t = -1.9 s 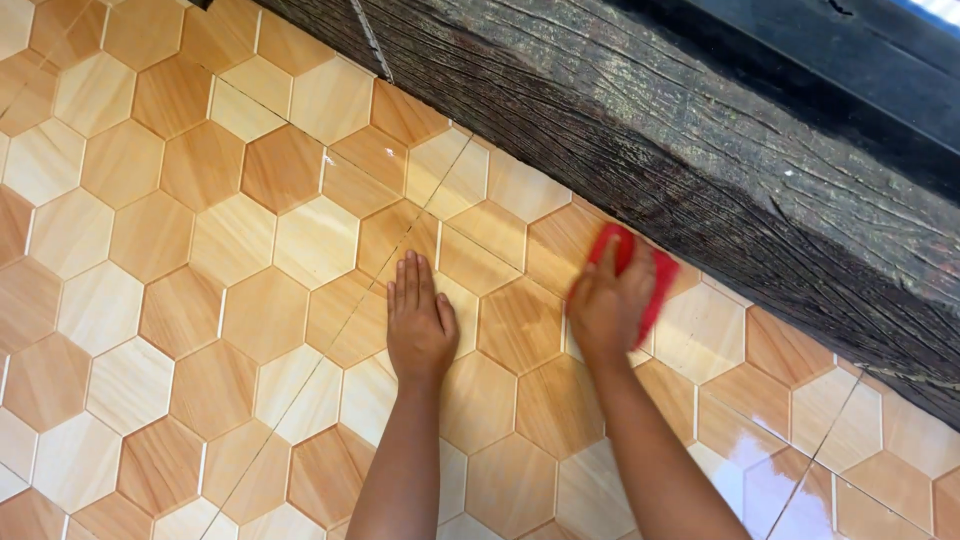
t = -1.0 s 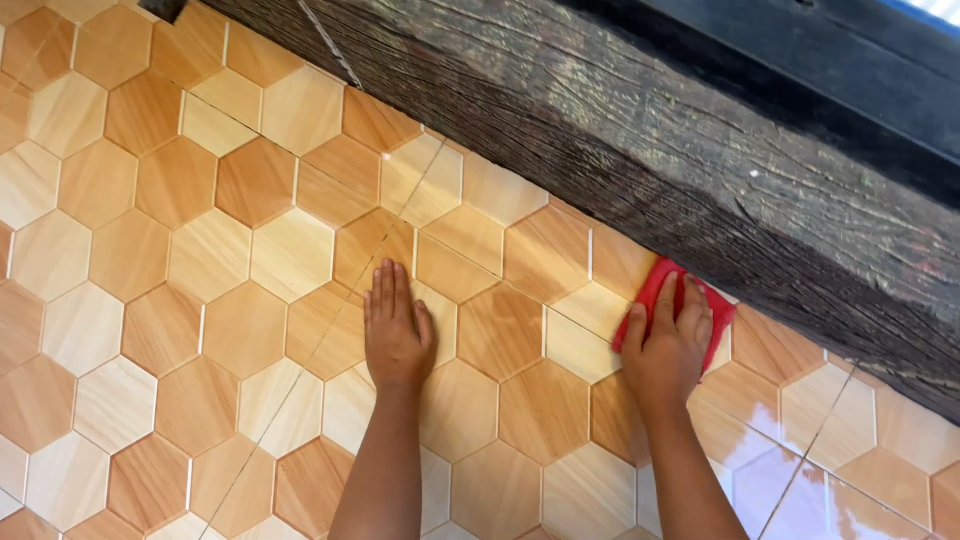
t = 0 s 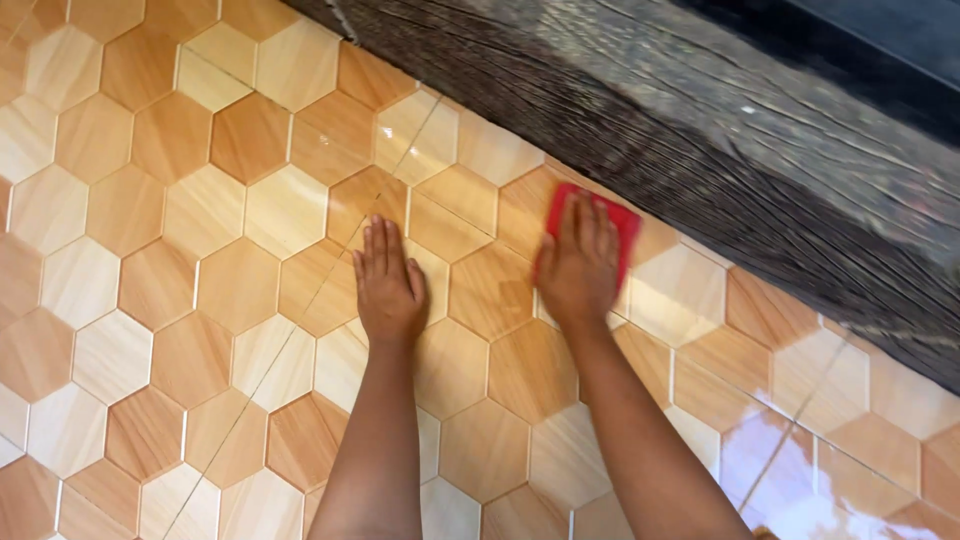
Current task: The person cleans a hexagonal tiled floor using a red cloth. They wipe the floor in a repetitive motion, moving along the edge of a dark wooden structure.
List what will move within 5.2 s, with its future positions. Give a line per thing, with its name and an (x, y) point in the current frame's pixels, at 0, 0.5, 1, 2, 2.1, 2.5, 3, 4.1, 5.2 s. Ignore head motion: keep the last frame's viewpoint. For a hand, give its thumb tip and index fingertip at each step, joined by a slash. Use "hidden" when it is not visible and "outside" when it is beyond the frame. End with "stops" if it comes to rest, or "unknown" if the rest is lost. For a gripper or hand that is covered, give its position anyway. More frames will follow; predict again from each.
red cloth: (590, 245) (695, 298) (613, 234) (630, 249) (680, 280) (840, 382) (751, 323) (850, 385) (810, 372)
left hand: (411, 264)/(391, 223) (550, 285)/(542, 240) (542, 277)/(539, 234) (540, 278)/(539, 235) (546, 274)/(543, 229) (651, 282)/(664, 241) (649, 278)/(663, 239) (650, 279)/(662, 239) (642, 270)/(650, 234)
right hand: (548, 240)/(570, 200) (650, 283)/(682, 249) (573, 228)/(596, 188) (595, 239)/(616, 201) (642, 271)/(665, 234) (804, 356)/(847, 333) (714, 307)/(738, 272) (822, 364)/(853, 339) (779, 350)/(812, 321)

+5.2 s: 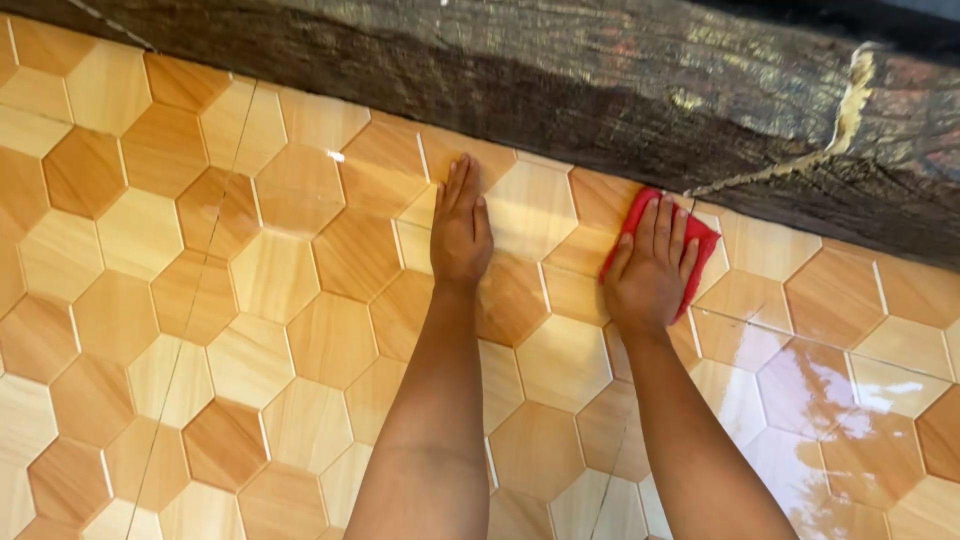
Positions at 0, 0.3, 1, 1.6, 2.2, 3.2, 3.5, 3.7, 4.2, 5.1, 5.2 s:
red cloth: (660, 251) (578, 230) (586, 232) (455, 190) (587, 225) (523, 203) (305, 150) (383, 173) (502, 201) (565, 214) (566, 212)
left hand: (479, 199)/(477, 163) (483, 201)/(484, 167) (558, 227)/(564, 184) (480, 206)/(477, 150) (618, 270)/(638, 211) (534, 227)/(545, 180) (335, 153)/(319, 112) (411, 177)/(406, 134) (519, 238)/(533, 187) (600, 239)/(601, 186) (599, 244)/(604, 190)
right hand: (627, 238)/(652, 202) (530, 224)/(560, 179) (656, 249)/(668, 209) (655, 241)/(671, 210) (652, 235)/(672, 207) stops

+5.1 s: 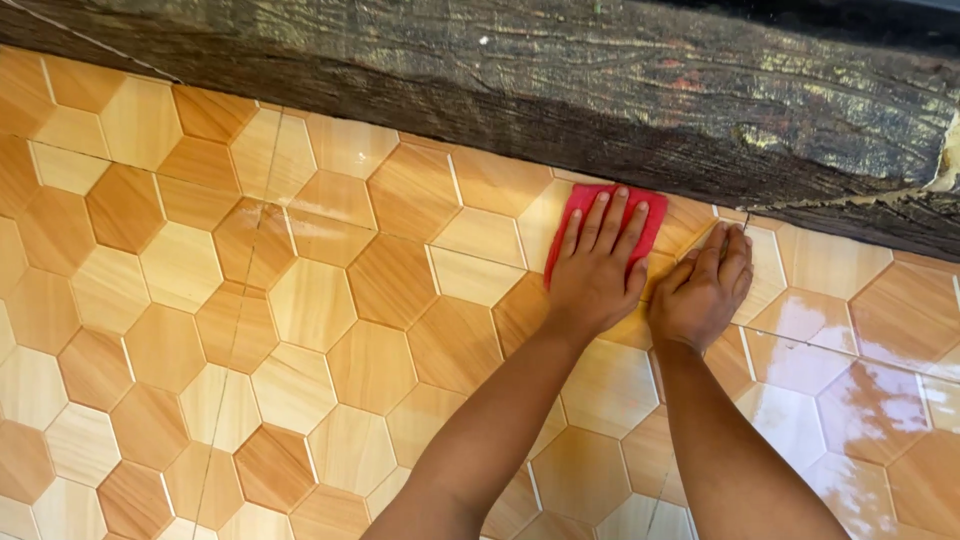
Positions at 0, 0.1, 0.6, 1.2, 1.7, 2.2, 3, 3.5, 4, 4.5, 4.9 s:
red cloth: (605, 235) (606, 233) (364, 178) (589, 231) (332, 162) (570, 218) (398, 184) (626, 236) (623, 238) (489, 205) (673, 259)
left hand: (643, 260)/(644, 205) (642, 266)/(648, 210) (405, 185)/(378, 139) (629, 254)/(629, 199) (373, 170)/(347, 121) (606, 241)/(607, 186) (438, 194)/(418, 147) (660, 268)/(673, 217) (441, 242)/(438, 200) (410, 246)/(403, 206) (411, 254)/(404, 215)
right hand: (697, 252)/(722, 222) (698, 251)/(724, 221) (695, 252)/(719, 222) (693, 252)/(721, 221) (694, 256)/(720, 218) (693, 252)/(718, 219) (698, 254)/(723, 222) (694, 259)/(720, 228) (623, 226)/(640, 192) (450, 219)/(472, 167) (644, 275)/(648, 221)

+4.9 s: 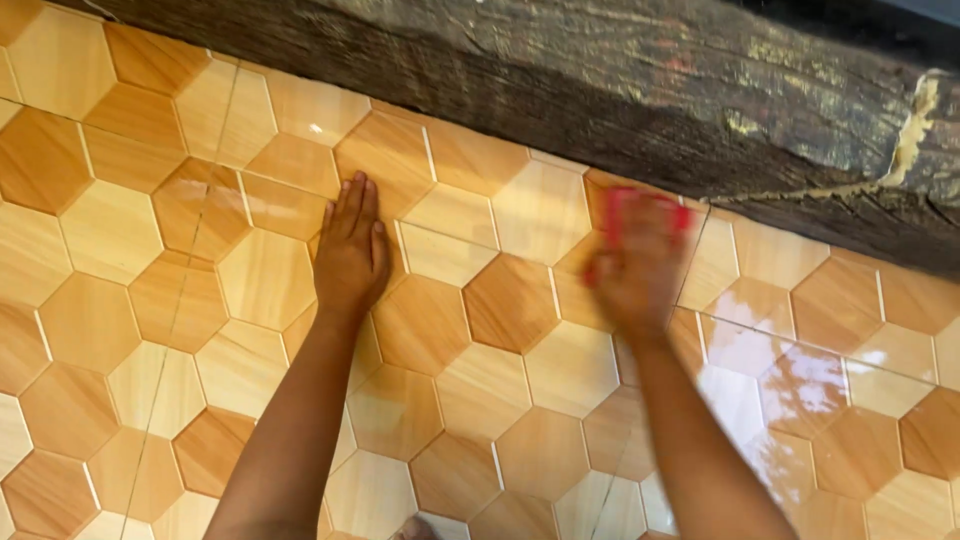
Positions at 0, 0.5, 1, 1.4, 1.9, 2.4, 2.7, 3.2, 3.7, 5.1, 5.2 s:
red cloth: (639, 240) (574, 215) (553, 213) (709, 269) (586, 232) (718, 259) (556, 208) (768, 270) (563, 217) (766, 273) (759, 273)
left hand: (379, 225)/(372, 183) (375, 219)/(368, 177) (380, 218)/(371, 178) (509, 214)/(514, 173) (509, 213)/(517, 170) (505, 214)/(513, 173) (505, 212)/(512, 171) (504, 209)/(515, 167) (508, 217)/(515, 177) (497, 210)/(510, 172) (497, 210)/(508, 171)
right hand: (612, 256)/(618, 202) (540, 227)/(564, 174) (522, 216)/(535, 170) (685, 259)/(724, 228) (551, 231)/(564, 185) (688, 251)/(728, 221) (513, 211)/(531, 169) (749, 258)/(787, 231) (528, 220)/(537, 175) (752, 264)/(790, 238) (741, 258)/(786, 239)

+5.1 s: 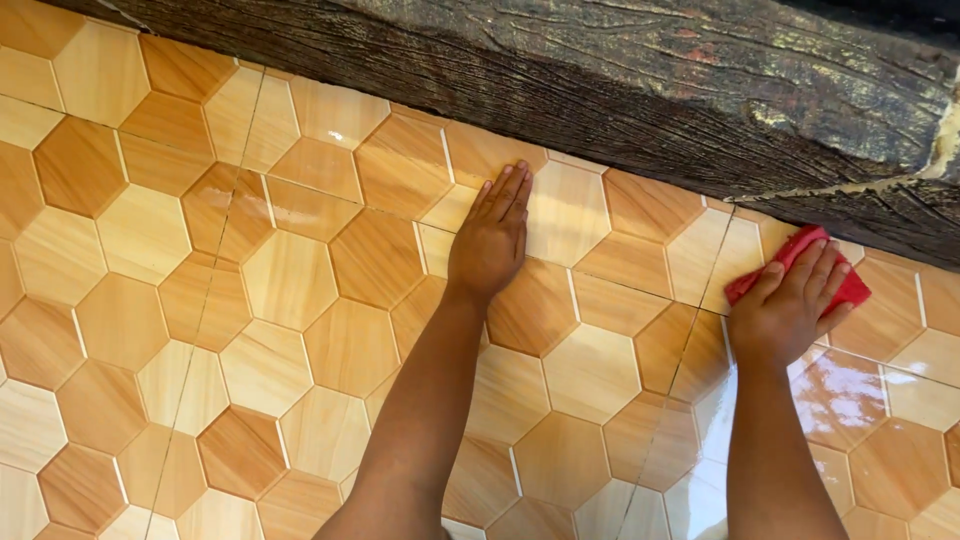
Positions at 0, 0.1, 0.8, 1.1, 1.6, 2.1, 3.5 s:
red cloth: (798, 278) (791, 277) (680, 257) (809, 294) (585, 224) (761, 271) (570, 213)
right hand: (783, 268)/(824, 241) (772, 262)/(819, 242) (649, 257)/(666, 212) (799, 273)/(850, 261) (548, 233)/(552, 182) (730, 259)/(775, 229) (544, 210)/(559, 172)

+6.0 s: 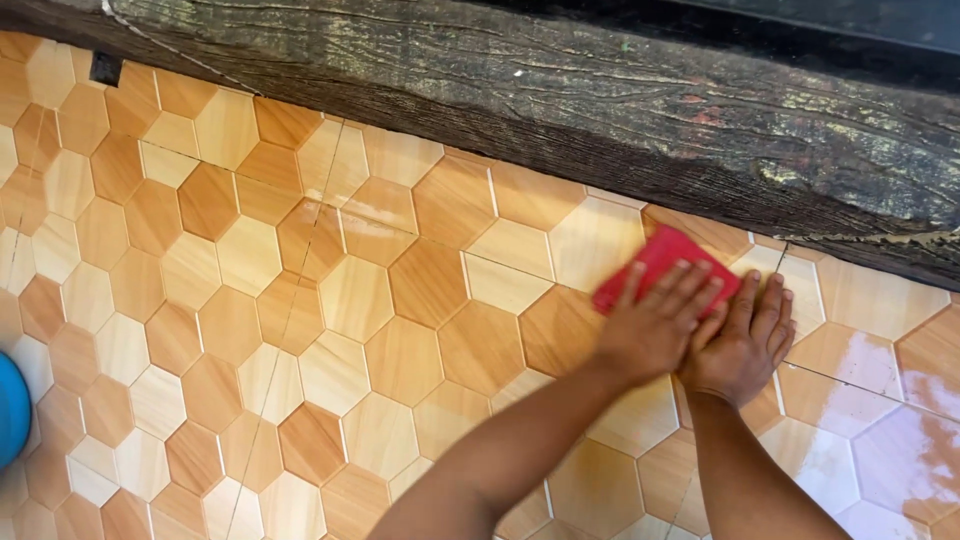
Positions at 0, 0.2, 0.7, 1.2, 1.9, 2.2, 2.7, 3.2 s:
red cloth: (665, 279) (655, 273) (535, 220) (648, 284) (603, 254) (650, 266) (487, 210) (627, 263)
left hand: (679, 320)/(701, 276) (679, 319)/(700, 276) (569, 240)/(568, 194) (665, 325)/(688, 281) (634, 288)/(644, 237) (674, 311)/(694, 264) (527, 225)/(523, 179) (649, 307)/(672, 261)

